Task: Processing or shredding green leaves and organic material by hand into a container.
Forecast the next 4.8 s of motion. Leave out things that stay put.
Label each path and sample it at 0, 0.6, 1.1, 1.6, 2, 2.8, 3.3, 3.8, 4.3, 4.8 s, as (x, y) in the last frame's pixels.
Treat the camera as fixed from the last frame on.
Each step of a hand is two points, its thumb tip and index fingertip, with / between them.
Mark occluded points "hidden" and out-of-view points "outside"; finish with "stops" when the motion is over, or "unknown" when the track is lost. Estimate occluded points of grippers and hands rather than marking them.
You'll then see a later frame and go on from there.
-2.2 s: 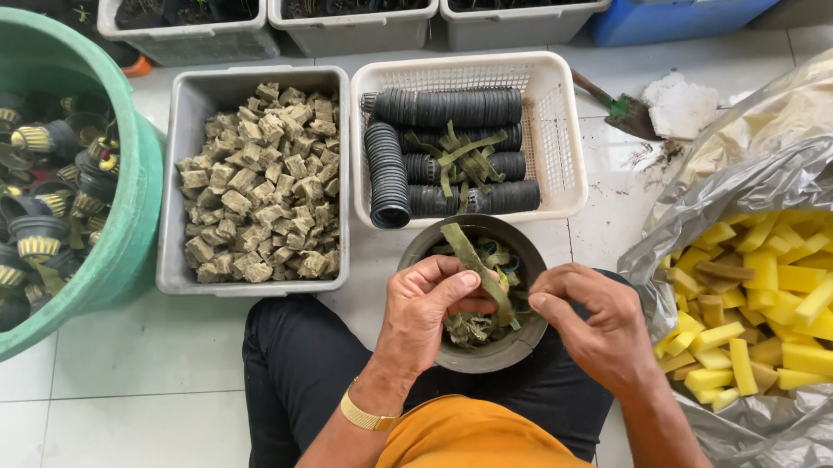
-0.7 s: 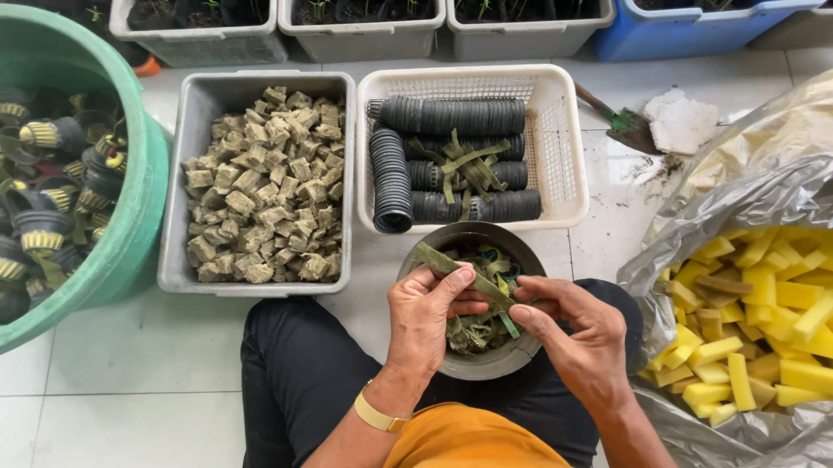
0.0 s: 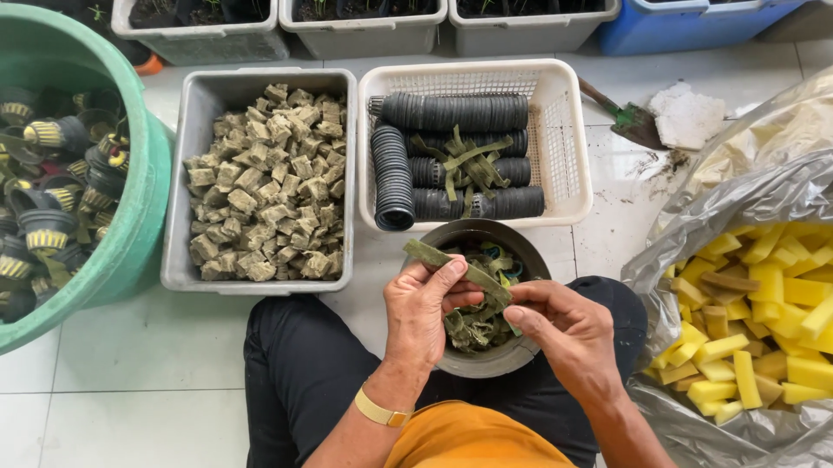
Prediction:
wide olive-green fabric strip: (461, 270) (490, 301) (511, 301) (457, 283) (500, 158) stops
frayed olive-green fabric strip: hidden hidden hidden hidden hidden hidden (502, 281) (502, 258) (510, 269) (506, 287)
left hand: (454, 262)/(460, 260) (489, 294)/(497, 296) (491, 335)/(500, 341) (448, 300)/(456, 302) (432, 300)/(440, 288) (436, 304)/(444, 293) (484, 295)/(491, 300) (493, 271)/(506, 258) (502, 274)/(511, 262) (501, 284)/(511, 274)
right hand: (515, 308)/(512, 296) (519, 303)/(520, 265) (543, 256)/(540, 240) (477, 271)/(468, 262) (497, 253)/(487, 239) (457, 318)/(463, 313) (530, 263)/(526, 254) (537, 250)/(540, 216) (523, 261)/(525, 236) (518, 278)/(521, 265)

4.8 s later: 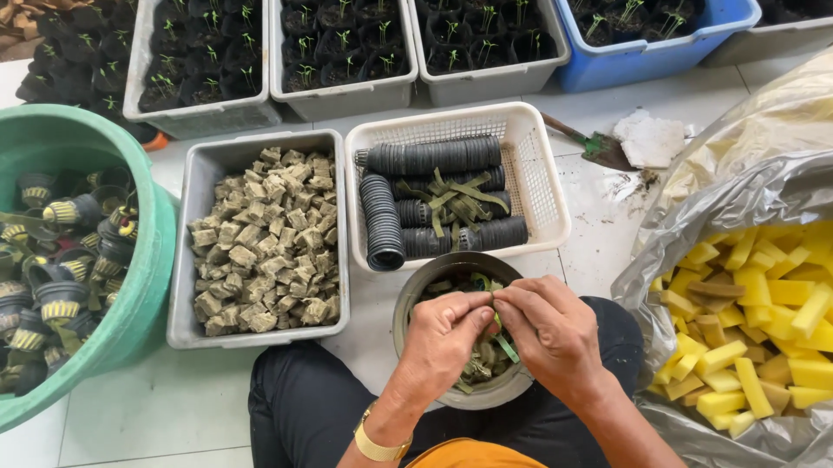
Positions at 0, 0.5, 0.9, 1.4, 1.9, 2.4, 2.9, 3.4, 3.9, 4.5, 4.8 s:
frayed olive-green fabric strip: (493, 312) (496, 314) (494, 306) (501, 314) (508, 324) (508, 326) (490, 302) (483, 293) (471, 308) (480, 312) (482, 295)
left hand: (489, 311)/(499, 300) (486, 325)/(497, 308) (487, 317)/(486, 295) (494, 319)/(494, 319) (501, 329)/(500, 324) (497, 332)/(505, 325) (485, 320)/(495, 317) (474, 304)/(476, 293) (458, 299)/(463, 293) (465, 302)/(462, 291) (478, 310)/(487, 320)
right hand: (502, 302)/(503, 290) (509, 302)/(508, 292) (507, 307)/(506, 299) (513, 306)/(512, 306) (519, 305)/(512, 307) (514, 303)/(509, 305) (503, 319)/(503, 304) (488, 333)/(492, 301) (509, 336)/(513, 331) (493, 345)/(500, 339) (499, 330)/(501, 321)

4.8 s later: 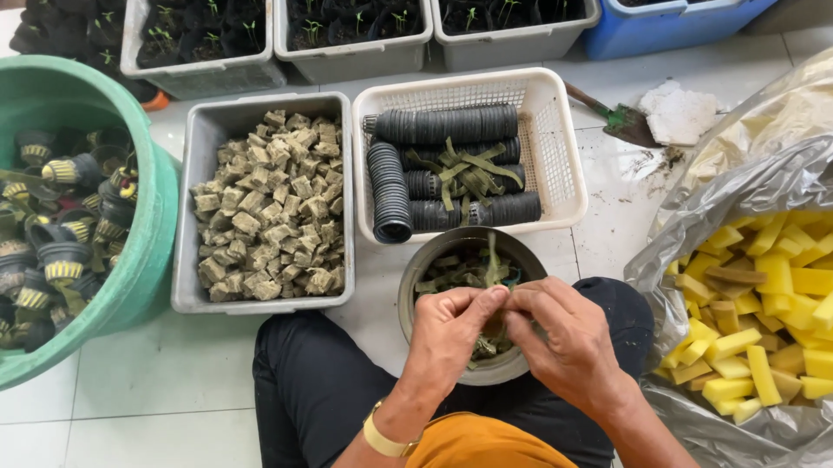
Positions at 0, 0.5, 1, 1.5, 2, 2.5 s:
frayed olive-green fabric strip: (495, 274) (480, 268) (478, 275) (474, 278) (478, 266) (487, 256)
left hand: (489, 289)/(498, 300) (487, 278)/(498, 285) (478, 272)/(484, 286) (472, 278)/(481, 280) (483, 286)/(489, 284) (480, 289)/(490, 287)
right hand: (511, 311)/(514, 302) (506, 305)/(508, 288) (513, 326)/(519, 320) (549, 285)/(540, 291) (508, 300)/(513, 290) (508, 298)/(504, 284)

